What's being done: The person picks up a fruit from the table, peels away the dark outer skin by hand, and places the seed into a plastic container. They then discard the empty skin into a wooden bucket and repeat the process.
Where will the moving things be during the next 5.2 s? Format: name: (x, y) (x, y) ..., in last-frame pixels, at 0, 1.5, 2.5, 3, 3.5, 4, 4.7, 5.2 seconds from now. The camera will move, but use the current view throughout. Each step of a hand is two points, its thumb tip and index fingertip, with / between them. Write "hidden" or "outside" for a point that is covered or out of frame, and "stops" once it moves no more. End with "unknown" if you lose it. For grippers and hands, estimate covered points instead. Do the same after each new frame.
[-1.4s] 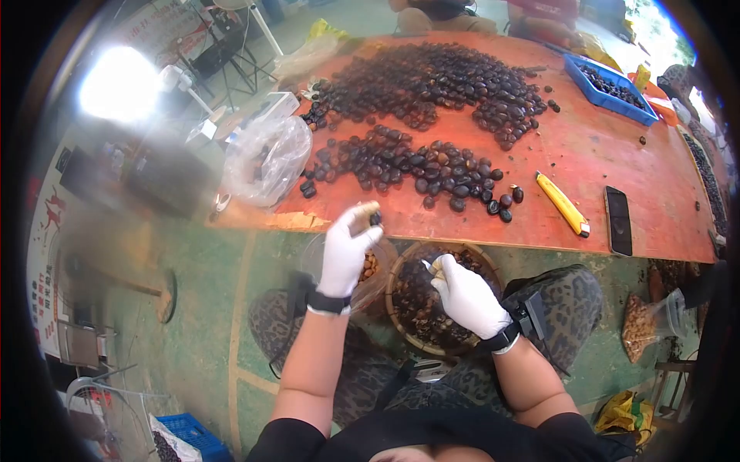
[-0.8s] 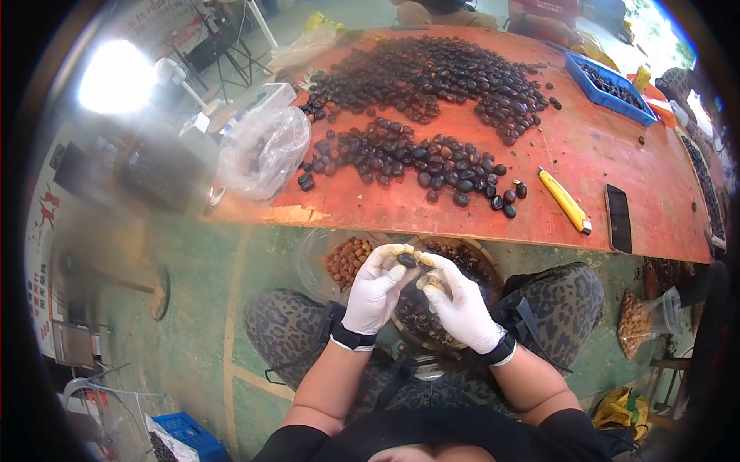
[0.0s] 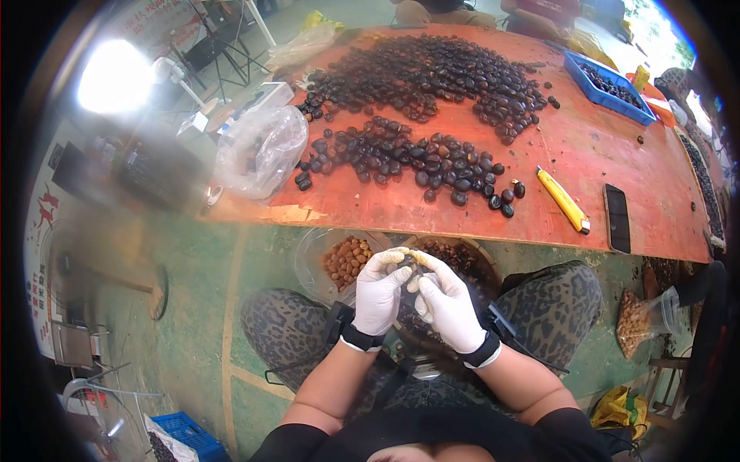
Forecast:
right hand: (422, 282)/(416, 255) (423, 289)/(418, 255) (422, 291)/(424, 249) (417, 288)/(415, 255) (436, 266)/(431, 242) (417, 280)/(424, 267) (417, 290)/(411, 255) (432, 269)/(420, 252)

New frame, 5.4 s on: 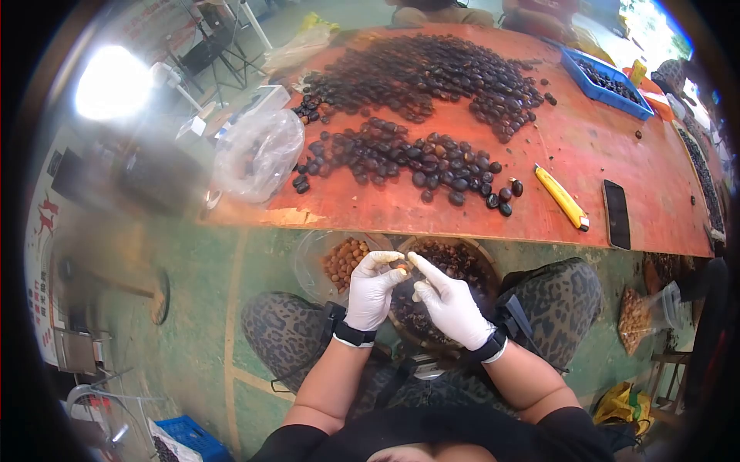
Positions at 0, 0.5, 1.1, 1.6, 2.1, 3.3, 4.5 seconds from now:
dark-skinned oval fruit: (401, 267) (399, 275) (397, 263) (404, 264) (404, 267) (370, 253) hidden
small peeling knife: (427, 284) (420, 291) (423, 282) (426, 275) hidden hidden (420, 271)
left hand: (402, 274)/(395, 258) (402, 284)/(399, 268) (405, 274)/(401, 251) (401, 269)/(400, 250) (401, 270)/(408, 252) (373, 263)/(369, 244) (390, 269)/(386, 248)
right hand: (419, 288)/(414, 257) (419, 285)/(407, 276) (418, 287)/(411, 258) (431, 269)/(418, 250) (446, 260)/(443, 232) (430, 275)/(430, 260) (420, 286)/(424, 268)

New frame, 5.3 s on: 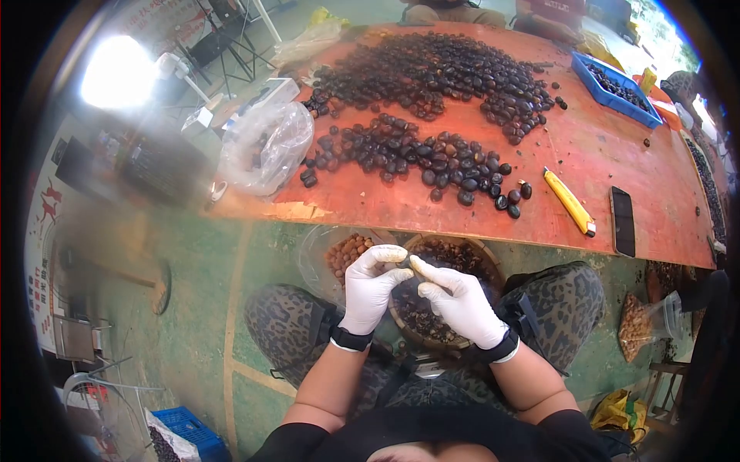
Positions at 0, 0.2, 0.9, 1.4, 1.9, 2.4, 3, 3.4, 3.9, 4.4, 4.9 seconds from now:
right hand: (420, 290)/(414, 258) (422, 289)/(415, 261) (420, 287)/(424, 262) (422, 289)/(412, 262) (432, 270)/(422, 251) (425, 287)/(426, 255) (428, 267)/(421, 247) (422, 290)/(424, 251) (421, 286)/(414, 258) (434, 277)/(431, 254) (422, 288)/(412, 259)

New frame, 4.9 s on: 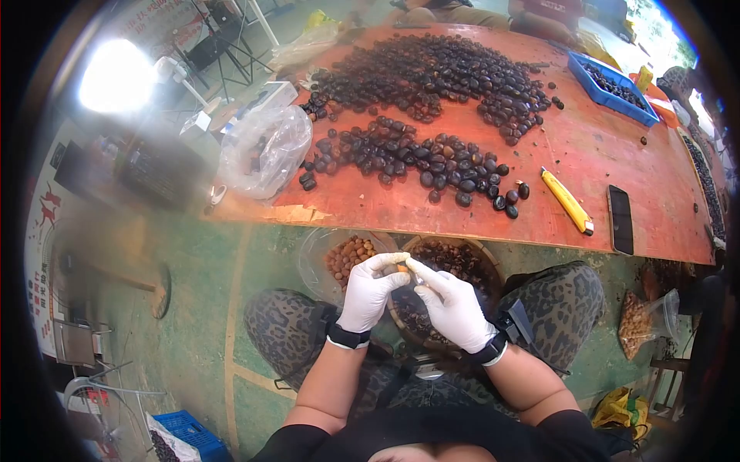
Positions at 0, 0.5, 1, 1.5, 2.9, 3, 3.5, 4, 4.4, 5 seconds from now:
dark-skinned oval fruit: (402, 268) (422, 296) (407, 267) (407, 269) (405, 271) (404, 270) (404, 269) (346, 248) hidden hidden
left hand: (406, 277)/(405, 255) (423, 309)/(430, 292) (410, 275)/(404, 257) (409, 277)/(401, 261) (414, 278)/(405, 259) (411, 277)/(402, 262) (406, 276)/(408, 257) (351, 254)/(350, 237) (366, 179)/(364, 157) (406, 264)/(399, 234)
right hand: (421, 288)/(411, 260) (441, 267)/(433, 242) (425, 290)/(425, 255) (417, 290)/(412, 259) (419, 289)/(414, 263) (420, 289)/(414, 264) (425, 280)/(414, 259) (436, 278)/(430, 256) (435, 286)/(432, 266) (427, 291)/(426, 249)

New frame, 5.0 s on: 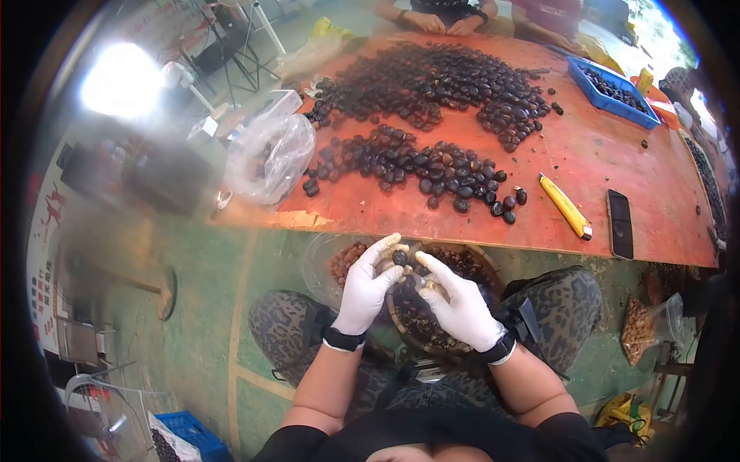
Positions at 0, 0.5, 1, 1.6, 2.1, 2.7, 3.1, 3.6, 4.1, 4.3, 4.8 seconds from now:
left hand: (403, 268)/(398, 239) (409, 278)/(408, 250) (412, 276)/(408, 254) (408, 276)/(407, 256) (406, 274)/(407, 261) (405, 273)/(400, 252) (405, 277)/(398, 260) (404, 279)/(409, 264) (403, 274)/(395, 257) stops
right hand: (423, 294)/(422, 254) (422, 287)/(416, 255) (419, 284)/(416, 258) (419, 289)/(423, 262) (415, 282)/(409, 264) (421, 292)/(424, 259) (418, 291)/(412, 257) (444, 270)/(441, 247) (426, 293)/(425, 255) (416, 297)/(415, 260) (417, 286)/(410, 260)

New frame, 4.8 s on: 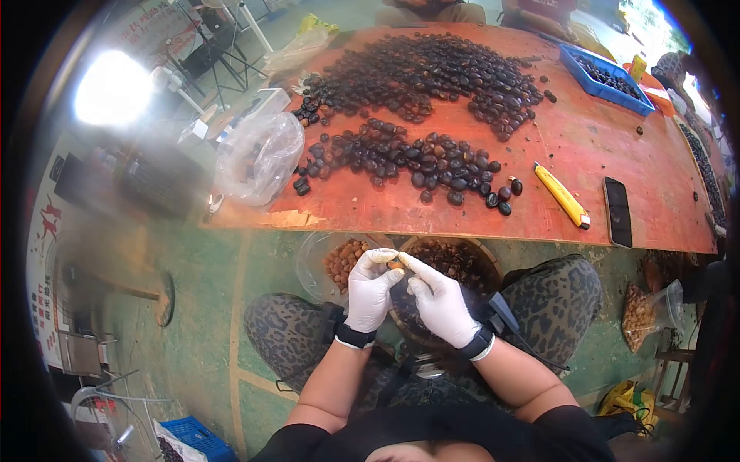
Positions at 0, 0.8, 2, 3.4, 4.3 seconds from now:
right hand: (413, 283)/(405, 256) (415, 290)/(408, 255) (417, 290)/(412, 265) (415, 288)/(410, 254) (427, 277)/(424, 252)

